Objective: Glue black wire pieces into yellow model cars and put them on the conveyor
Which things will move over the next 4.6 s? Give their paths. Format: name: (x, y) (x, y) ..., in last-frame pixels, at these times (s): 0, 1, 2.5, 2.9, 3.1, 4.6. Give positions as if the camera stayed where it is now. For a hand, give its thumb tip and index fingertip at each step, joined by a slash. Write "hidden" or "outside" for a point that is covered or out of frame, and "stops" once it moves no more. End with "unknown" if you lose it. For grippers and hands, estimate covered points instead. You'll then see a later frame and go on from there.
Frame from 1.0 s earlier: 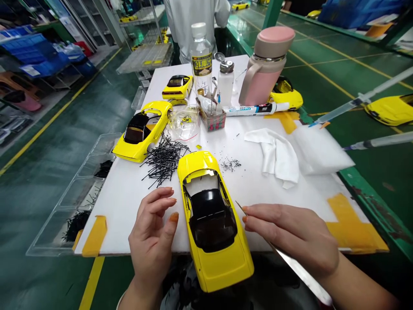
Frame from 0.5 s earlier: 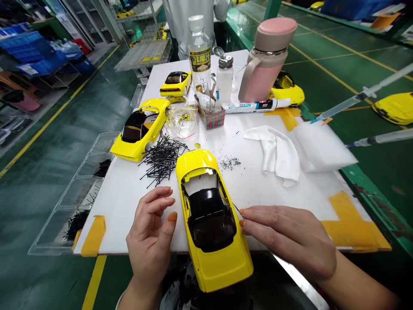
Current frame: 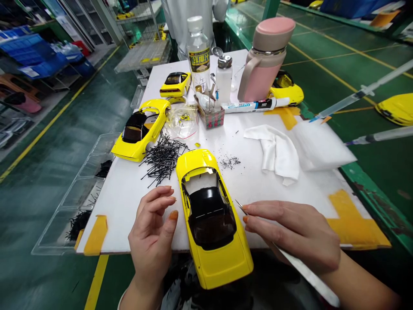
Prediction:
metal tweezers: (287, 256) (251, 234) (251, 231) (261, 215) (263, 202) outside
right hand: (259, 225)/(245, 223) (252, 224)/(234, 203) (255, 224)/(232, 206) (261, 215)/(240, 211) (248, 203)/(238, 201) outside

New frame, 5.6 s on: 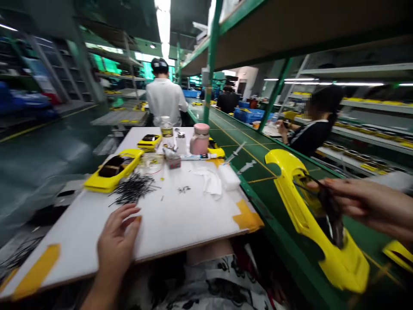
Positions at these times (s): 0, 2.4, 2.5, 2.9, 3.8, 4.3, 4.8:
yellow model car body: (314, 217) (175, 218) (175, 217) (174, 218) (176, 212) (175, 209) (175, 209)
metal tweezers: (316, 183) (256, 167) (263, 168) (240, 175) (236, 188) (212, 198) (200, 203)
glue syringe with purple tip: (246, 167) (260, 168) (268, 167) (233, 178) (233, 190) (197, 208) (185, 214)
left hand: (139, 217)/(137, 212) (161, 208)/(171, 194) (162, 214)/(172, 196) (173, 218)/(183, 199) (175, 213)/(189, 192) (148, 182)/(149, 179) (149, 184)/(152, 182)
right hand: (318, 180)/(311, 186) (247, 162)/(246, 166) (251, 161)/(253, 164) (225, 175)/(225, 169) (237, 178)/(227, 183) (204, 197)/(200, 202) (190, 202)/(187, 208)

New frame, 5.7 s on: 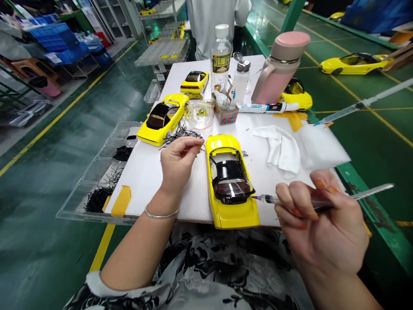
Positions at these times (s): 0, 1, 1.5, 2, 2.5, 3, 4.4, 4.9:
metal tweezers: (355, 196) (372, 181) (326, 173) (324, 173) outside hidden hidden (279, 214)
glue syringe with purple tip: (297, 201) (300, 194) (290, 177) (289, 179) (361, 132) stops
thin black wire piece: (202, 149) (204, 148) (205, 146) (205, 146) (183, 131) hidden (252, 196) (248, 197)
left hand: (200, 146)/(204, 142) (200, 146)/(203, 142) (201, 146)/(202, 143) (200, 146)/(201, 143) (191, 137)/(182, 127) (230, 237)/(249, 229) unknown
right hand: (320, 185)/(320, 192) (324, 175)/(313, 190) (323, 157)/(319, 167) (319, 158)/(316, 168) outside/(403, 106) (288, 236)/(290, 218) (260, 197)/(256, 199) (254, 197)/(250, 198)

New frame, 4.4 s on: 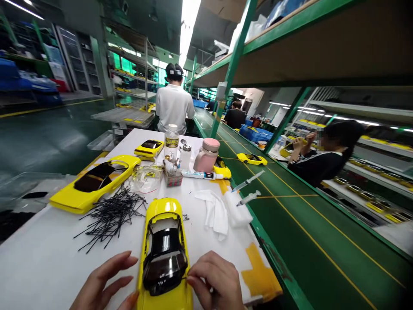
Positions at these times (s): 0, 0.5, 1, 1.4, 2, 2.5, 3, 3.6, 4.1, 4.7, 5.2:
metal tweezers: hidden (210, 294) (206, 302) (204, 300) outside (224, 266) (235, 231) (206, 222) stops
thin black wire piece: (184, 276) (183, 277) (176, 282) (174, 283) (177, 284) hidden hidden hidden hidden hidden hidden
right hand: (191, 276)/(188, 279) (190, 276)/(184, 279) (185, 281)/(182, 285) (184, 276)/(181, 285) (188, 286)/(181, 283) (196, 275)/(188, 275) (222, 223)/(214, 227) (195, 225)/(192, 224) stops

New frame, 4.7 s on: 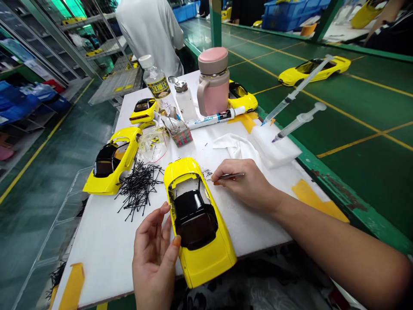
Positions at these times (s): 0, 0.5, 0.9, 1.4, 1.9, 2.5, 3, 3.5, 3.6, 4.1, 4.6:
metal tweezers: (228, 177) (229, 174) (229, 174) (229, 175) (228, 176) (227, 178) (239, 168) (215, 171) (215, 171) (209, 170) (244, 181)
right hand: (217, 180)/(213, 185) (219, 179)/(214, 182) (218, 179)/(214, 182) (219, 180)/(214, 182) (218, 181)/(213, 184) (218, 181)/(214, 186) (226, 182)/(225, 183) (217, 189)/(214, 193) (217, 188)/(213, 193) (214, 190)/(208, 196) (239, 188)/(219, 187)

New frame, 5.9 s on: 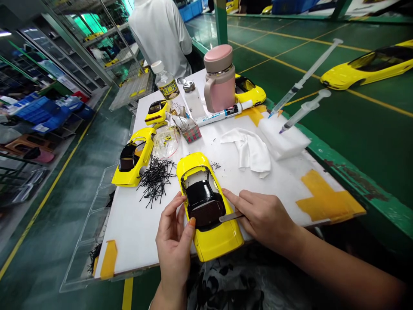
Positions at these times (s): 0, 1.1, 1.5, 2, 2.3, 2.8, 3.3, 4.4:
metal tweezers: (234, 215) (245, 213) (239, 210) (242, 206) (237, 205) (233, 198) (230, 195) (237, 194)
left hand: (192, 217)/(182, 200) (192, 218)/(184, 203) (192, 218)/(185, 203) (192, 219)/(188, 207) stops
right hand: (239, 205)/(223, 191) (245, 203)/(227, 195) (244, 203)/(224, 195) (242, 199)/(225, 193) (239, 199)/(223, 194) (236, 196)/(225, 192) stops

